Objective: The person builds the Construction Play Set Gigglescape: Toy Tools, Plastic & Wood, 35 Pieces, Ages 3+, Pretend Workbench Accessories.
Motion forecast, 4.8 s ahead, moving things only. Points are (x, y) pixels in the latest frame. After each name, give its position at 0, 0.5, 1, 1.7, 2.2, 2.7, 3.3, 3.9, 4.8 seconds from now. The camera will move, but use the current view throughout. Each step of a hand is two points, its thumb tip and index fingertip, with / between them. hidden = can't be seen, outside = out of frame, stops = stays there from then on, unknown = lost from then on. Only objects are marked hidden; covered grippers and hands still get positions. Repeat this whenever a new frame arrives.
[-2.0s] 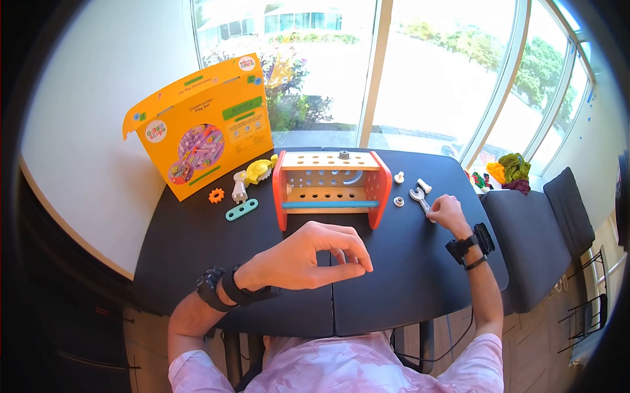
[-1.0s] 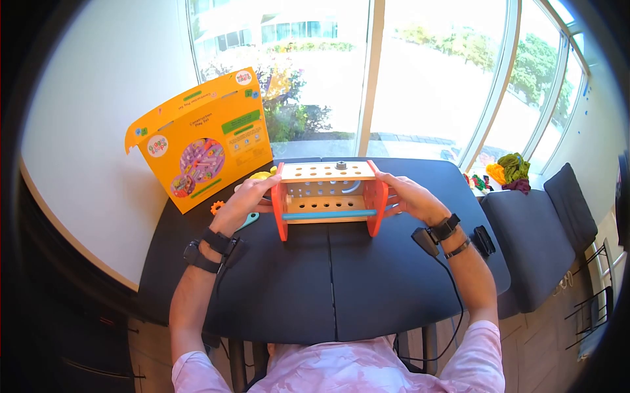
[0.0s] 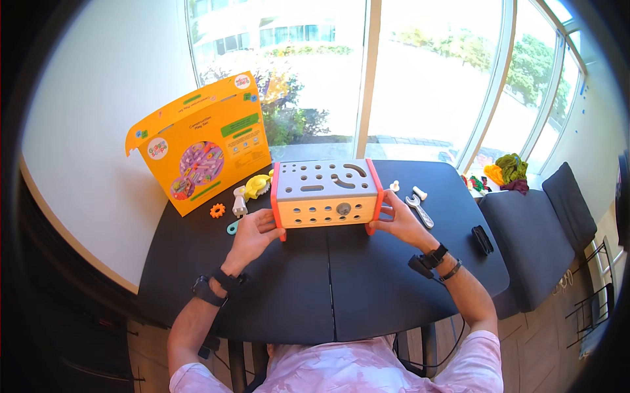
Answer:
orange toy gear: (218, 210) (218, 210) (218, 210) (216, 209) (220, 199) (252, 194) (300, 214) (315, 212) (311, 211)
long white toy bolt: (419, 193) (417, 190) (427, 185) (412, 180) (407, 185) (395, 199) (353, 221) (316, 224) (312, 219)
left hand: (282, 232)/(281, 212) (235, 209)/(232, 192) (210, 208)/(209, 202) (221, 215)/(215, 204) (218, 195)/(214, 192) (249, 193)/(245, 186) (297, 218)/(293, 209) (307, 216)/(305, 212) (300, 227)/(300, 185)
right hand: (371, 225)/(372, 200) (425, 195)/(417, 192) (429, 190)/(431, 184) (427, 181)/(418, 178) (424, 178)/(406, 184) (415, 186)/(398, 187) (360, 228)/(358, 222) (319, 229)/(327, 226) (314, 225)/(322, 187)

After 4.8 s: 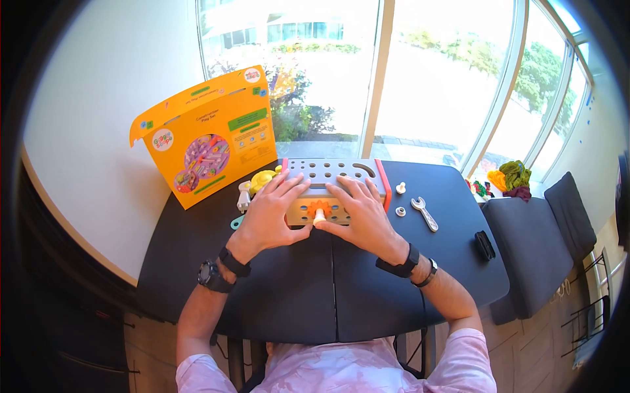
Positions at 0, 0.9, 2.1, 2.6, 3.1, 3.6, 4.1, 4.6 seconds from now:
short white toy screw: (401, 188) (401, 188) (401, 188) (401, 188) (400, 174) (398, 162) (374, 177) (375, 178)
left hand: (306, 225)/(308, 182) (297, 218)/(310, 182) stops
right hand: (321, 224)/(330, 186) (321, 216)/(329, 186) (341, 231)/(359, 231) (395, 166)/(394, 161) (403, 191)/(393, 187) (399, 158)/(396, 154) (377, 178)/(377, 169) (373, 177)/(381, 175)

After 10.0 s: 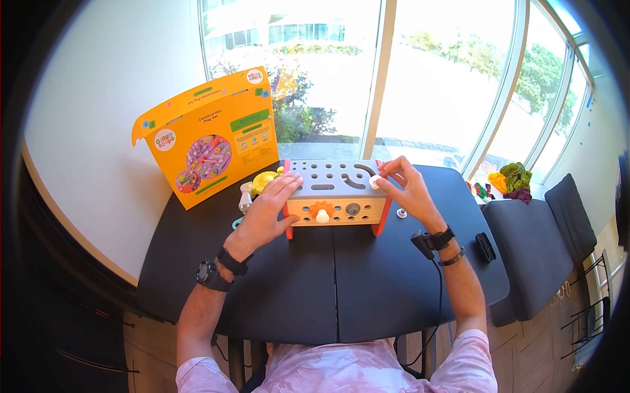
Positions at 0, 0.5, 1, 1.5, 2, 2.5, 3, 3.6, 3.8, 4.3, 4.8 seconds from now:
yellow toy circular saw: (262, 182) (262, 182) (262, 182) (263, 182) (260, 147) (290, 142) (295, 147) stops
teal three-hole strip: (237, 224) (237, 224) (237, 224) (237, 224) (237, 224) (237, 224) (237, 224) (237, 224) (237, 224) (250, 218) (255, 203)
left hand: (295, 219)/(302, 181) (275, 210)/(272, 162) (239, 199)/(228, 184) (255, 198)/(237, 204) (254, 171)/(253, 177) (291, 161)/(294, 152) (293, 162)/(297, 150) (293, 165)/(293, 150) (266, 173)/(263, 161) (244, 232)/(238, 215) (243, 214)/(244, 203)
right hand: (379, 178)/(387, 173) (415, 177)/(417, 172) (419, 186)/(420, 182) (413, 192)/(413, 185) (389, 195)/(389, 167) unknown

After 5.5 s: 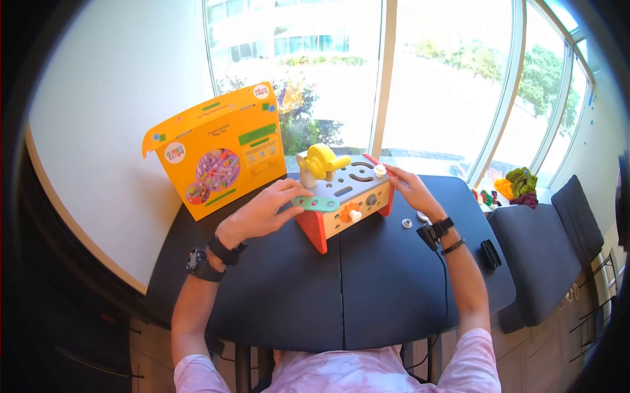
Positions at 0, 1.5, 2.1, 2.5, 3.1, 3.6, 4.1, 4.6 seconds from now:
yellow toy circular saw: (320, 162) (320, 162) (325, 176) (325, 169) (327, 159) stops
teal three-hole strip: (316, 203) (327, 193) stops
small grey toy nut: (407, 223) (407, 223) (407, 223) (407, 223) (407, 223) (407, 223) (407, 222) (359, 230)
left hand: (302, 211)/(312, 196) (311, 210)/(311, 188) (301, 211)/(301, 188) (302, 211)/(302, 188) (310, 215)/(302, 189) (317, 214)/(301, 192) (320, 212)/(303, 191) (325, 210)/(306, 188)
right hand: (391, 178)/(385, 164) (360, 178)/(355, 153) (362, 208)/(347, 195) (364, 195)/(348, 172) (407, 175)/(399, 144) (434, 212)/(432, 208) (412, 223)/(410, 217) (367, 240)/(360, 231)

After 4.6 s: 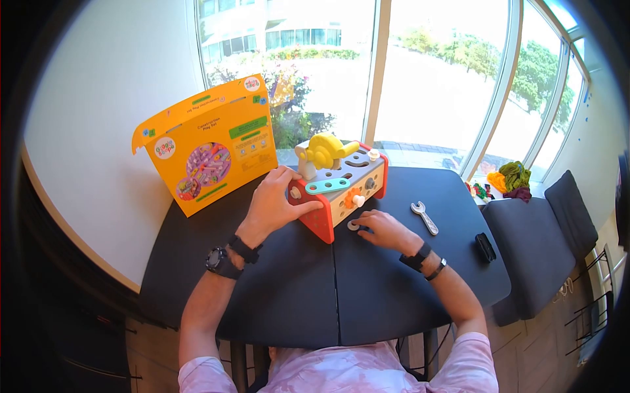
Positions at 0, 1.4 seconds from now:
grey toy wrench: (425, 217) (386, 217)
left hand: (319, 205)/(299, 183) (280, 200)/(272, 181)
right hand: (361, 234)/(354, 225) (395, 227)/(390, 221)

